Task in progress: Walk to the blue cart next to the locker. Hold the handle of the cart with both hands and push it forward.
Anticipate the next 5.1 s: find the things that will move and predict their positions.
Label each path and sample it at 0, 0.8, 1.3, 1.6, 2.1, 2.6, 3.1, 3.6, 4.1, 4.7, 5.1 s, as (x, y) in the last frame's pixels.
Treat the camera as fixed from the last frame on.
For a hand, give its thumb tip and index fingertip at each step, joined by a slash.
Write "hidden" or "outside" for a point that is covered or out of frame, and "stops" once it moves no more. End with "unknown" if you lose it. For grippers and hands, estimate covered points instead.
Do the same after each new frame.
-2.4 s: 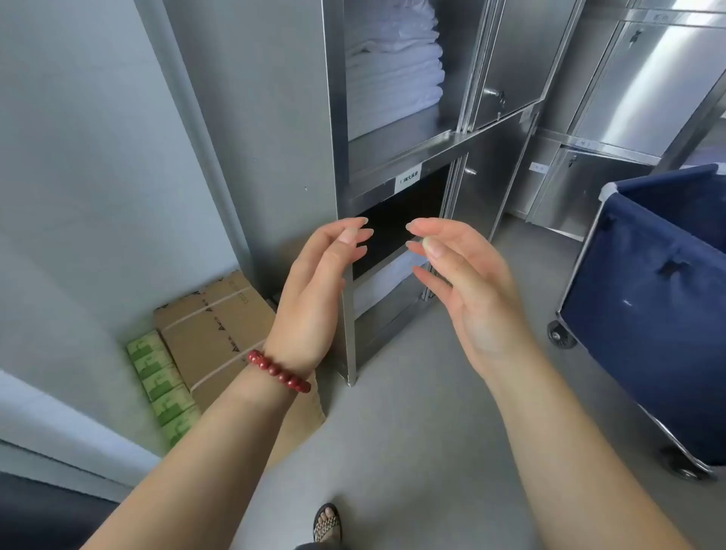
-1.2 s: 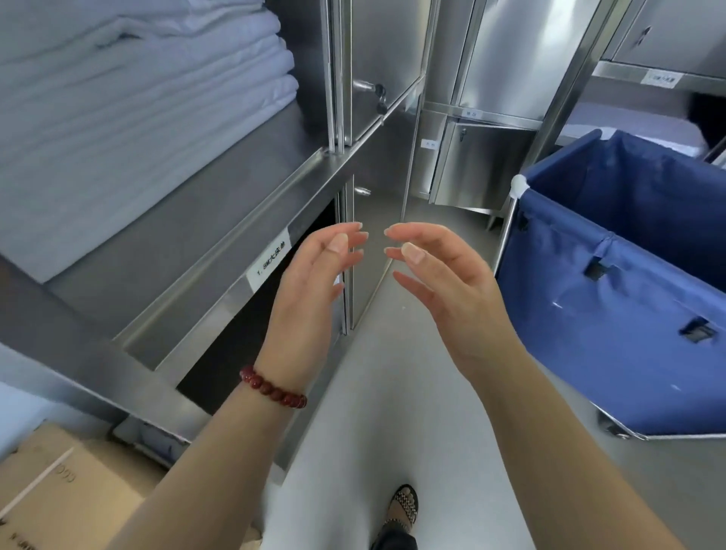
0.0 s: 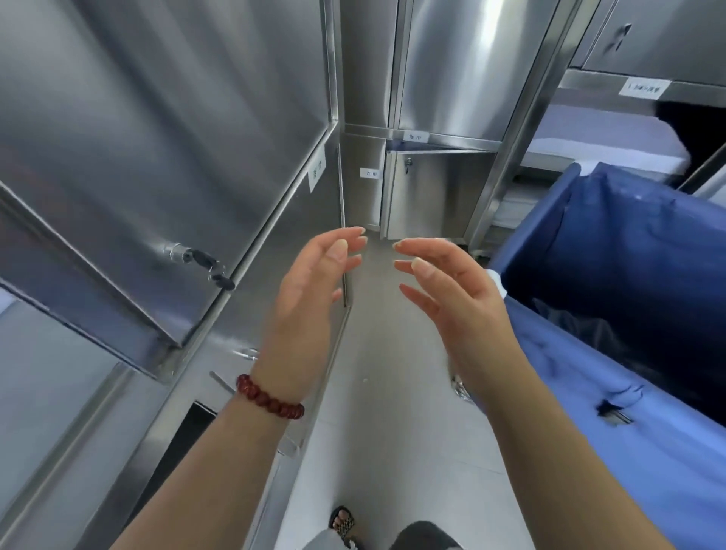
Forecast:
left hand: (346, 245)/(375, 230) (427, 67)/(434, 78) (445, 18)/(453, 25) (462, 8)/(469, 16) outside outside (564, 1)/(576, 18) (605, 35)/(614, 50) (631, 70)/(635, 91) (621, 103)/(621, 121) (577, 173)/(579, 186)
right hand: (408, 269)/(398, 250) (451, 81)/(440, 81) (459, 28)/(454, 27) (484, 15)/(477, 17) (526, 2)/outside outside (564, 17)/(570, 18) (600, 50)/(608, 51) (620, 86)/(632, 95) (608, 113)/(618, 124) (562, 182)/(574, 190)

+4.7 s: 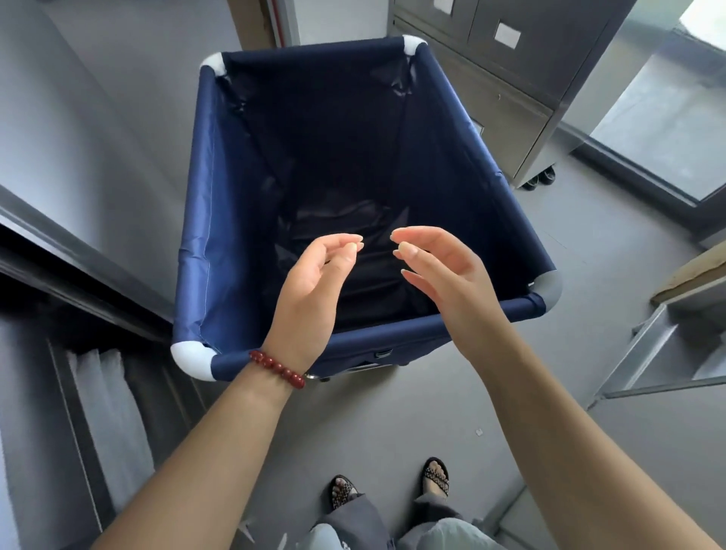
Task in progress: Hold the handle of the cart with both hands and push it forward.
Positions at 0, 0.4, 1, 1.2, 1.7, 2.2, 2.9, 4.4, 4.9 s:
blue fabric laundry cart: (352, 204) (352, 204) (363, 206) (365, 208) (378, 231) (366, 224) (346, 188) (319, 73) (306, 43)
left hand: (348, 247)/(367, 240) (370, 300)/(367, 295) (359, 340)/(354, 323) (361, 347)/(356, 328) (364, 378)/(361, 360) (366, 371)/(355, 354) (346, 322)/(340, 308) (318, 178)/(315, 174) (307, 143)/(305, 141)
right hand: (403, 249)/(391, 237) (403, 307)/(401, 288) (414, 330)/(417, 320) (414, 334)/(416, 325) (418, 372)/(417, 352) (400, 360)/(412, 335) (392, 310)/(409, 301) (353, 167)/(367, 170) (339, 130)/(351, 129)

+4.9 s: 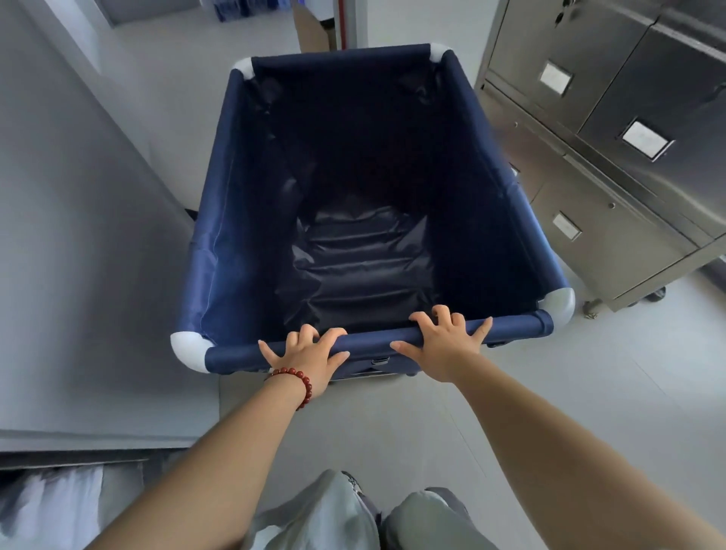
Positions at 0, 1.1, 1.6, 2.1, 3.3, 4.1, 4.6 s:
blue fabric laundry cart: (363, 204) (342, 156) (334, 153) (330, 148) (267, 76) (247, 45) (229, 32)
left hand: (341, 347)/(341, 332) (360, 284)/(355, 277) (362, 275)/(353, 267) (356, 265)/(348, 259) (289, 169)/(284, 165) (270, 126)/(263, 127) (257, 111)/(251, 110)
right hand: (392, 337)/(411, 316) (405, 259)/(413, 252) (403, 249)/(410, 241) (397, 240)/(403, 232) (322, 147)/(335, 150) (297, 107)/(305, 110) (282, 89)/(290, 93)

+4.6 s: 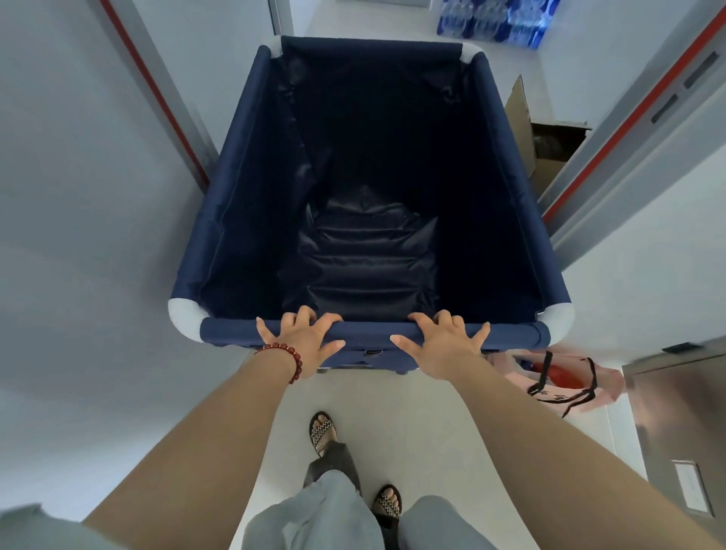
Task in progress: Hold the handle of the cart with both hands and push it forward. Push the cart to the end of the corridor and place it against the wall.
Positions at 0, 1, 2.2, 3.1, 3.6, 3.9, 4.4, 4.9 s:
blue fabric laundry cart: (372, 198) (372, 105) (390, 15) outside outside outside outside outside
left hand: (339, 336)/(338, 317) (340, 214)/(344, 206) (357, 96)/(359, 93) (376, 40)/(380, 39) (390, 22)/(393, 21) (398, 9)/(402, 9) outside outside
right hand: (395, 330)/(412, 313) (387, 209)/(405, 201) (389, 90)/(406, 96) (401, 37)/(417, 48) (413, 17)/(428, 29) (420, 6)/(435, 18) outside/(448, 4) outside

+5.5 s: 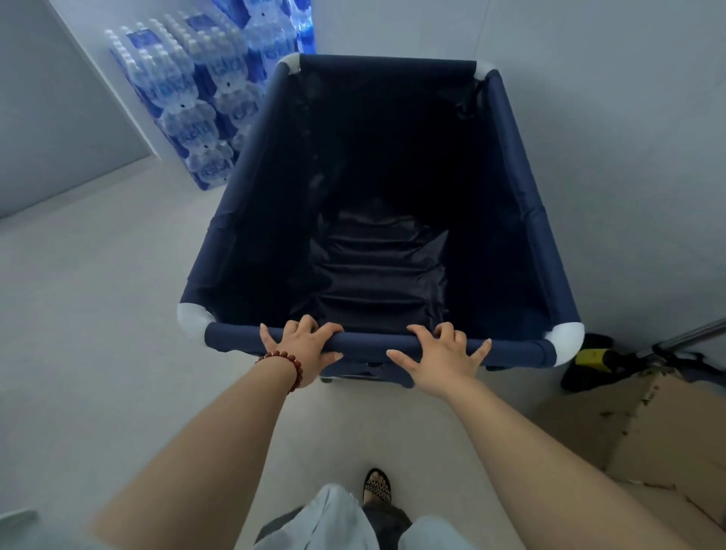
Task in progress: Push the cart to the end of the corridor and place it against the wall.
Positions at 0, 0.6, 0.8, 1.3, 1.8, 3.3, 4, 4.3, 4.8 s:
blue fabric laundry cart: (383, 213) (380, 163) (375, 158) (370, 147) (381, 148) (368, 117) (354, 89) (361, 81) (372, 84)
left hand: (338, 347)/(339, 329) (339, 285)/(340, 272) (348, 280)/(352, 268) (350, 266)/(357, 254) (348, 269)/(354, 250) (351, 236)/(359, 213) (349, 196)/(353, 176) (360, 184)/(361, 166) (387, 182)/(383, 166)
right hand: (389, 346)/(411, 325) (383, 287)/(406, 276) (394, 280)/(415, 269) (398, 260)/(420, 245) (419, 273)/(413, 248) (416, 220)/(409, 205) (404, 179)/(401, 170) (413, 170)/(411, 161) (432, 162)/(427, 156)

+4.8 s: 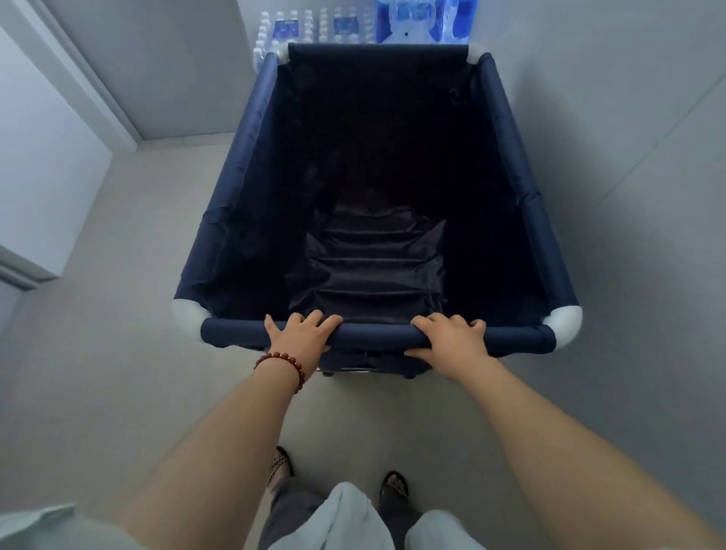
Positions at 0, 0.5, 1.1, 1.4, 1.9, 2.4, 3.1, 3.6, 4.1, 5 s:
blue fabric laundry cart: (379, 204) (371, 222) (385, 311) (387, 332) (407, 320) (447, 310) (456, 314) (478, 325) (500, 313) (487, 285)
left hand: (328, 340)/(339, 314) (340, 371)/(341, 344) (305, 468)/(308, 435) (300, 486)/(305, 451) (323, 478)/(329, 444) (392, 484)/(394, 453) (403, 494)/(414, 460) (450, 508)/(456, 473) (486, 491)/(488, 457) (489, 481)/(495, 428)
right hand: (405, 345)/(413, 326) (407, 370)/(413, 345) (374, 495)/(390, 456) (373, 516)/(396, 482) (406, 505)/(416, 461) (477, 499)/(479, 453) (502, 504)/(495, 466) (554, 513)/(539, 473) (587, 490)/(570, 458) (555, 464)/(540, 446)

